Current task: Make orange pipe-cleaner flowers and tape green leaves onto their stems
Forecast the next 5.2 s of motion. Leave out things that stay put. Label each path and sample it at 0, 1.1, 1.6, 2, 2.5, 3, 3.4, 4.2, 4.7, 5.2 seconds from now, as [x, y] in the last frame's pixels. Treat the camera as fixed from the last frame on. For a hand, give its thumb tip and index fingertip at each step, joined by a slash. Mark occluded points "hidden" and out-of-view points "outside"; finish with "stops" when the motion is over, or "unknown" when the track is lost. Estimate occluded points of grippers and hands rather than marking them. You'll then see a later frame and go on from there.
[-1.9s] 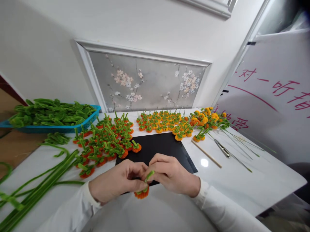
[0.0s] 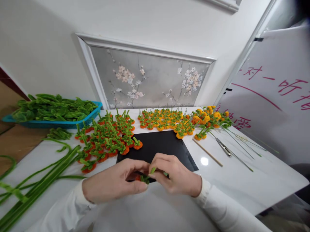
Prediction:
orange pipe-cleaner flower: [143, 179] [145, 180] [145, 181] [142, 188] [140, 193] [147, 165] [146, 163] [144, 165] [145, 162] [144, 165]
left hand: [149, 187]/[154, 185] [147, 176]/[146, 180] [151, 185]/[151, 182] [146, 180]/[153, 170] [144, 184]/[153, 174] [152, 157]/[158, 146] [153, 157]/[159, 146] [150, 158]/[159, 144] [151, 155]/[158, 142] [152, 158]/[158, 153]
right hand: [152, 174]/[150, 178] [152, 169]/[148, 172] [154, 172]/[150, 178] [151, 174]/[150, 179] [150, 176]/[148, 182] [155, 154]/[155, 156] [156, 153]/[153, 155] [157, 153]/[153, 157] [159, 151]/[155, 155] [157, 154]/[154, 158]

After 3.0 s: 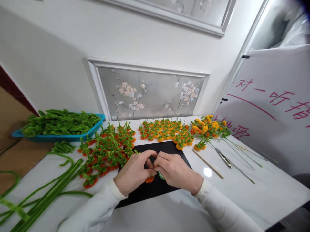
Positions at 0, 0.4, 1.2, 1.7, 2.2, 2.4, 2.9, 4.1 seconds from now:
left hand: [155, 170]/[160, 159] [155, 170]/[161, 158] [153, 172]/[161, 156] [153, 168]/[160, 155] [154, 171]/[160, 166] [155, 170]/[162, 156] [154, 169]/[160, 155] [156, 167]/[163, 154]

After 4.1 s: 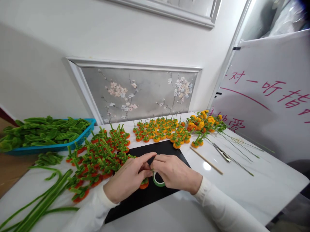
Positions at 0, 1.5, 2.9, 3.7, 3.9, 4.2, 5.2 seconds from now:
orange pipe-cleaner flower: [144, 184] [144, 181] [142, 180] [141, 185] [142, 182] [151, 168] [141, 183]
left hand: [152, 172]/[159, 156] [153, 169]/[155, 158] [152, 166]/[151, 174] [155, 170]/[154, 178] [155, 173]/[155, 175] [154, 170]/[153, 174] [154, 169]/[153, 182]
right hand: [157, 170]/[155, 174] [159, 165]/[154, 168] [155, 166]/[152, 162] [158, 166]/[154, 171] [158, 163]/[156, 170] [158, 163]/[154, 165] [158, 165]/[155, 171]

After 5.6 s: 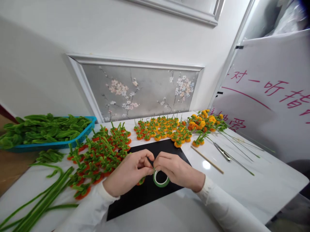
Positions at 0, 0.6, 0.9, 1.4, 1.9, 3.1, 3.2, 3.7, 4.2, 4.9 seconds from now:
orange pipe-cleaner flower: [141, 181] [143, 187] [140, 184] [140, 184] [138, 185] [140, 189] [139, 184] [143, 177] [151, 167] [150, 171]
small metal snips: [222, 152] [222, 152] [220, 150] [217, 147] [177, 169] [161, 183] [167, 167] [179, 155] [189, 163] [189, 163]
left hand: [153, 171]/[156, 165] [155, 173]/[155, 163] [153, 167]/[151, 164] [155, 166]/[150, 164] [152, 169]/[151, 170] [154, 170]/[151, 168] [153, 166]/[150, 165] [153, 160]/[150, 157] [151, 167]/[154, 159] [147, 168]/[156, 164]
right hand: [158, 167]/[156, 174] [161, 162]/[158, 166] [214, 146]/[209, 148] [223, 151]/[223, 152] [183, 173]/[175, 176] [165, 171]/[156, 184] [169, 167]/[163, 172] [180, 159]/[180, 157] [155, 164]/[159, 169] [156, 167]/[157, 170]

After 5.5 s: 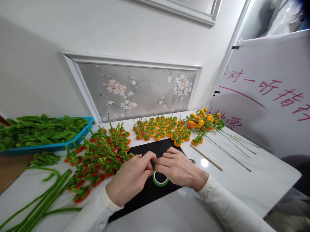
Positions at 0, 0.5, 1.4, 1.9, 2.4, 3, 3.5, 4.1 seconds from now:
orange pipe-cleaner flower: [153, 170] [140, 179] [141, 186] [140, 185] [140, 187] [139, 190] [139, 186] [154, 149]
left hand: [148, 169]/[157, 167] [150, 165]/[152, 161] [149, 173]/[156, 166] [155, 170]/[155, 160] [156, 172]/[156, 162] [157, 175]/[157, 163] [158, 171]/[157, 160] [149, 165]/[152, 157]
right hand: [158, 167]/[160, 171] [165, 153]/[159, 155] [155, 170]/[158, 172] [159, 163]/[157, 164] [159, 169]/[158, 175] [160, 170]/[161, 175] [160, 165]/[154, 164] [159, 139]/[158, 142]

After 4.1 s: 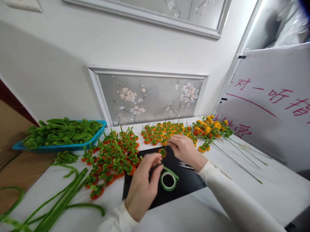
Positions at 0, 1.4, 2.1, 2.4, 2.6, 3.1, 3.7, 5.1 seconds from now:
orange pipe-cleaner flower: [163, 153] [162, 142] stops
orange pipe-cleaner flower: hidden [145, 161] [151, 167] [151, 180] [160, 201] [154, 183] [148, 176] [156, 179]
green floral tape roll: [169, 180] [169, 180] [171, 180] [173, 181] [171, 180] [175, 162] hidden hidden
left hand: [160, 167]/[163, 160] [148, 166]/[146, 165] [154, 162]/[155, 163] [156, 167]/[159, 171] [169, 179]/[170, 188] [159, 167]/[160, 176] [152, 166]/[156, 164] [156, 176]/[159, 175]
right hand: [168, 143]/[167, 146] [167, 145]/[165, 147] [168, 167]/[170, 168] [172, 163]/[175, 165] [173, 166]/[177, 166] [175, 178]/[169, 179] [164, 172]/[160, 174] [160, 176]/[164, 181]

